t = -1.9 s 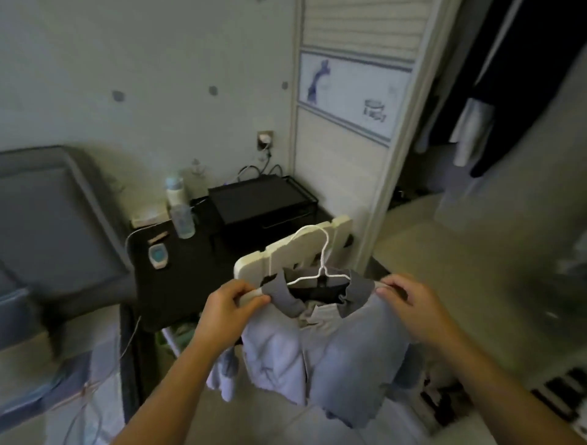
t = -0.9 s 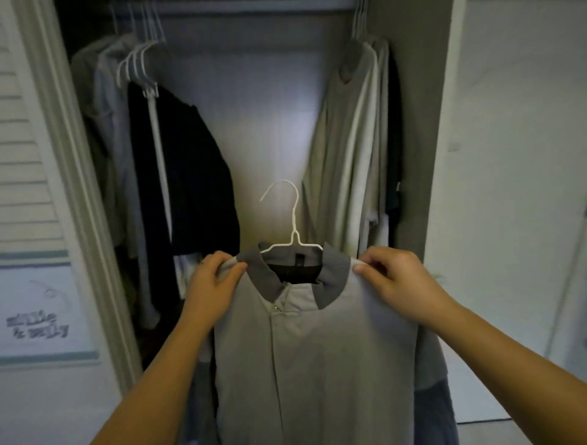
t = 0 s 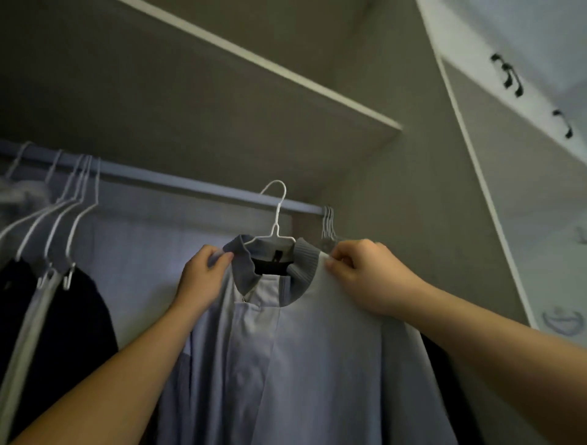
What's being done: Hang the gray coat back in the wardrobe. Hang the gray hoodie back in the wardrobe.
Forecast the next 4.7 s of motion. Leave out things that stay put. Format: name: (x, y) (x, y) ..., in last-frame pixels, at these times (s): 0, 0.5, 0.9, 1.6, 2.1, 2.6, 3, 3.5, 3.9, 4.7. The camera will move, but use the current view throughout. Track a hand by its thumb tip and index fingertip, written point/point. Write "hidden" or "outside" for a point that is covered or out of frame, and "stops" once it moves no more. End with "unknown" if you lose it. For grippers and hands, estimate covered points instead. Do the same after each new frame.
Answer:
gray coat with dark collar on hanger: (303, 358) (234, 298) (228, 308) (267, 324) (336, 324) (353, 330) (347, 351) outside hidden hidden
left hand: (229, 255)/(222, 266) (194, 205)/(196, 208) (204, 217)/(208, 224) (252, 231)/(249, 226) (319, 235)/(311, 235) (333, 242)/(323, 239) (357, 269)/(336, 246) outside unknown
right hand: (324, 258)/(332, 272) (253, 200)/(260, 211) (236, 222)/(244, 232) (267, 279)/(270, 229) (337, 286)/(336, 237) (347, 288)/(349, 239) (388, 307)/(389, 270) outside unknown

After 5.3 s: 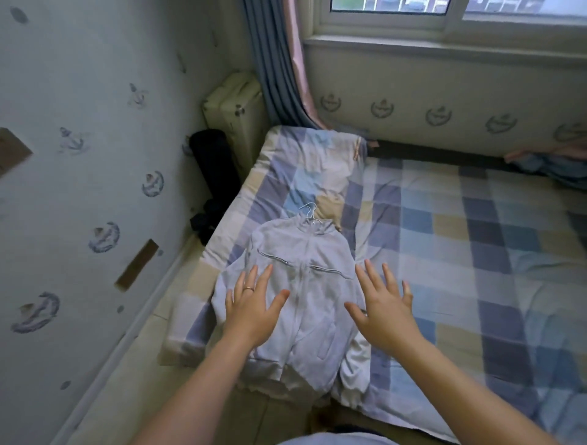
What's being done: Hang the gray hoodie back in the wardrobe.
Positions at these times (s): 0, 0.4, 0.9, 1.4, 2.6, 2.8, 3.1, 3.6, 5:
gray zip hoodie on hanger: (301, 294) (301, 294) (301, 294) (306, 275) (302, 288) (328, 323) (397, 441) outside hidden
left hand: (285, 289)/(270, 263) (284, 235)/(275, 220) (288, 231)/(285, 222) (289, 221)/(286, 216) (294, 216)/(289, 219) (332, 237)/(327, 236) (450, 339)/(445, 332) outside unknown
right hand: (346, 295)/(359, 259) (327, 240)/(339, 215) (315, 241)/(325, 227) (321, 232)/(330, 224) (356, 277)/(352, 283) (402, 327)/(400, 327) outside unknown

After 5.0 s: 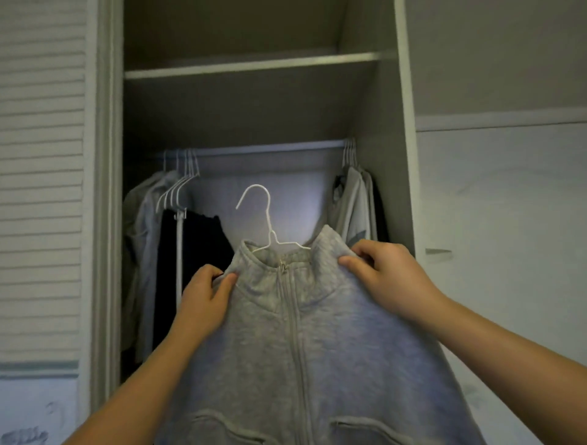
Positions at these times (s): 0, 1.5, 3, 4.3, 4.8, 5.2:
gray zip hoodie on hanger: (307, 362) (272, 221) (330, 232) (310, 246) (304, 269) hidden
left hand: (233, 275)/(226, 285) (247, 171)/(250, 169) (319, 175)/(320, 174) (340, 196)/(337, 174) (446, 333)/(452, 276) unknown
right hand: (340, 255)/(359, 271) (256, 159)/(260, 165) (318, 201)/(317, 169) (346, 218)/(354, 187) (464, 371)/(495, 318) unknown

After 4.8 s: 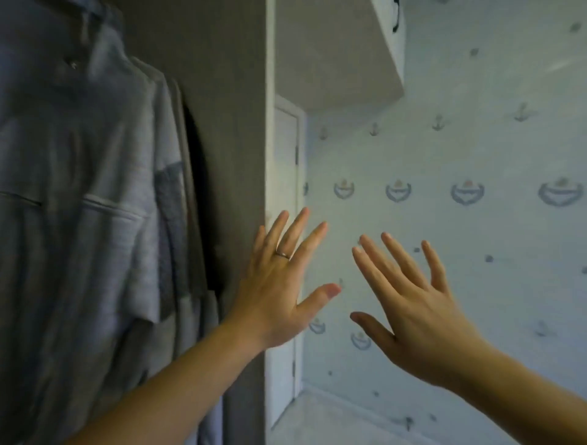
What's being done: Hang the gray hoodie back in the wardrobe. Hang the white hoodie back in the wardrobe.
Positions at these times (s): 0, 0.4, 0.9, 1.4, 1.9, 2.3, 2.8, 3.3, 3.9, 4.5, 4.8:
left hand: (339, 279)/(327, 219) outside/(546, 422) outside outside outside outside outside outside outside outside unknown
right hand: (349, 311)/(355, 254) outside outside outside unknown

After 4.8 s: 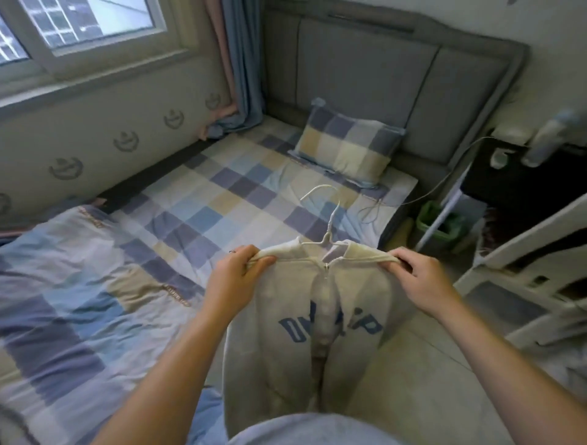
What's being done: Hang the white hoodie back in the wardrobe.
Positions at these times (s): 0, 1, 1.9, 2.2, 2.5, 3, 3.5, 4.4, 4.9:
white hoodie with blue letters on hanger: (316, 330) outside hidden hidden hidden hidden hidden hidden hidden
left hand: (271, 255)/(265, 263) outside unknown
right hand: (381, 262)/(379, 266) outside unknown

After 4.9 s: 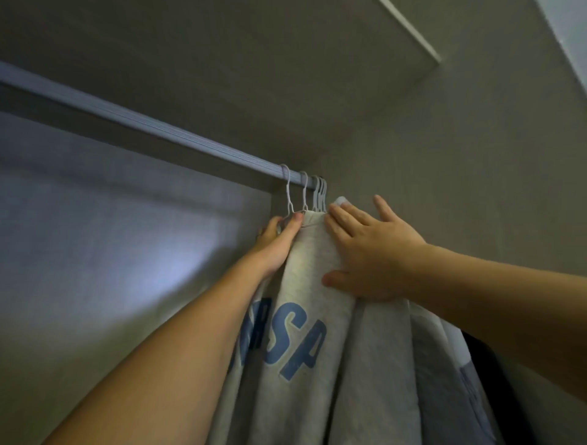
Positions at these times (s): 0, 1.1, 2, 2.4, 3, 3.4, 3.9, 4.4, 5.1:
white hoodie with blue letters on hanger: (307, 344) (251, 256) (251, 256) (251, 256) (251, 256) (251, 256) (251, 256) (251, 256) hidden
left hand: (301, 208)/(292, 219) (210, 226)/(202, 200) outside outside outside outside outside outside unknown
right hand: (319, 271)/(323, 208) (242, 221)/(255, 196) outside (53, 155)/(32, 163) (0, 131)/outside (47, 141)/(38, 139) outside outside unknown

